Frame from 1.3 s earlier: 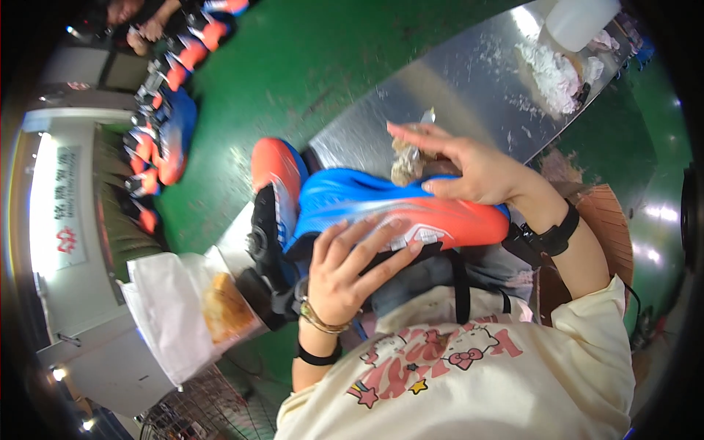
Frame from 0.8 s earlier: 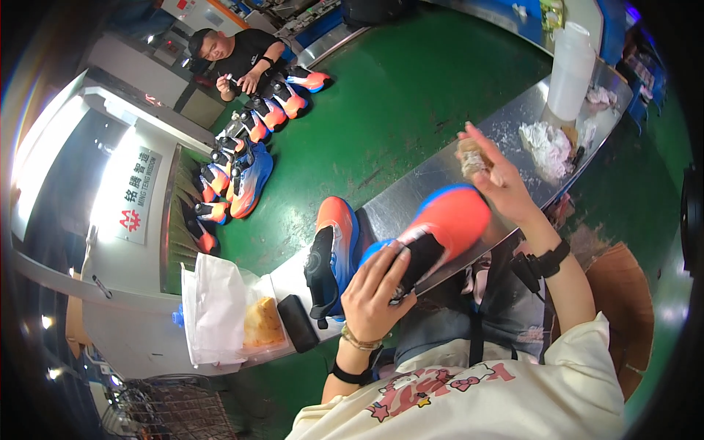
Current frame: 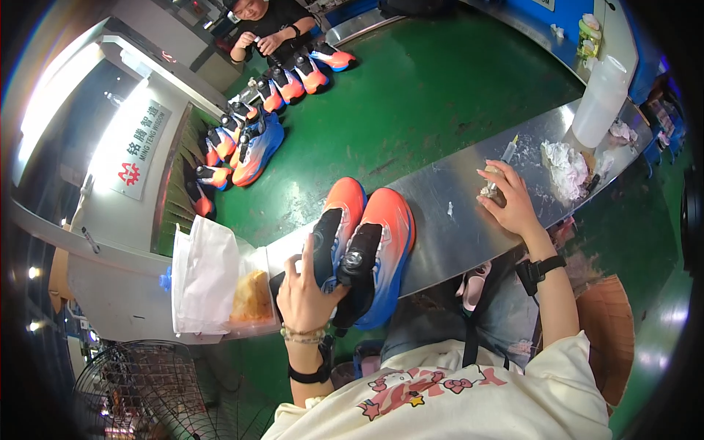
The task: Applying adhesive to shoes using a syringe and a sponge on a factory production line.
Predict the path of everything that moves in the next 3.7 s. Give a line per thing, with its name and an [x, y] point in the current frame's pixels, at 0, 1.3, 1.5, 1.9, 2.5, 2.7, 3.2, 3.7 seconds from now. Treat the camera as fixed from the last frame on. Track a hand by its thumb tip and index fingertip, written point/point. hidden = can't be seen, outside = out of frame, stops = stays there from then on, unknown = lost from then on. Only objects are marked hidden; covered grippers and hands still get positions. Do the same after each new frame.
blue and orange sneaker: [376, 258] [315, 127] stops
blue and orange sneaker: [334, 236] [292, 126] stops
black syringe: [592, 184] [592, 184] [592, 184] [591, 184] [608, 199] [608, 192] [599, 189] [593, 188]
left hand: [342, 292]/[311, 235] [318, 181]/[329, 151] [382, 271]/[390, 244] [418, 262]/[418, 235] [462, 268]/[473, 253] [468, 259]/[480, 242] [480, 254]/[490, 240] [581, 180]/[580, 155]
right hand: [483, 200]/[482, 173] [469, 223]/[468, 186] [509, 196]/[517, 165] [604, 193]/[594, 175] [612, 213]/[611, 194] [612, 203]/[610, 183] [601, 199]/[599, 180] [599, 205]/[597, 184]

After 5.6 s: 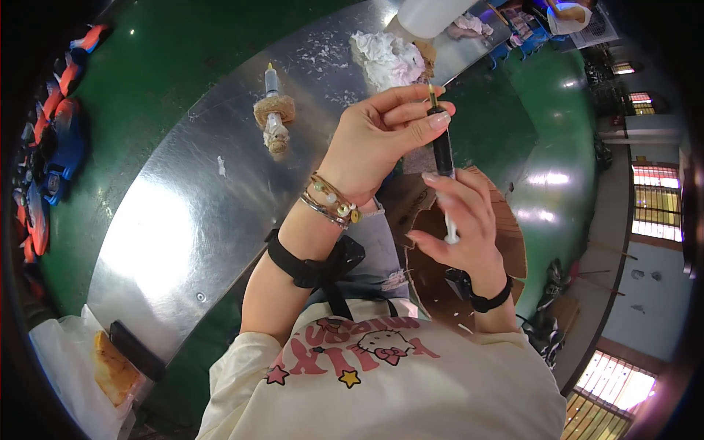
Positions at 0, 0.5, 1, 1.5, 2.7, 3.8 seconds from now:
black syringe: [442, 152] [437, 140] [399, 98] [395, 106] [349, 63] [345, 63]
left hand: [437, 120]/[434, 90] [430, 111]/[423, 88] [308, 257]/[311, 242] [225, 299]/[209, 270] [239, 174]/[208, 189] [216, 143]/[226, 136]
right hand: [411, 227]/[429, 192] [452, 204]/[432, 192] [415, 133]/[402, 135] [412, 122]/[396, 129] [344, 91]/[343, 86] [335, 97]/[336, 94]

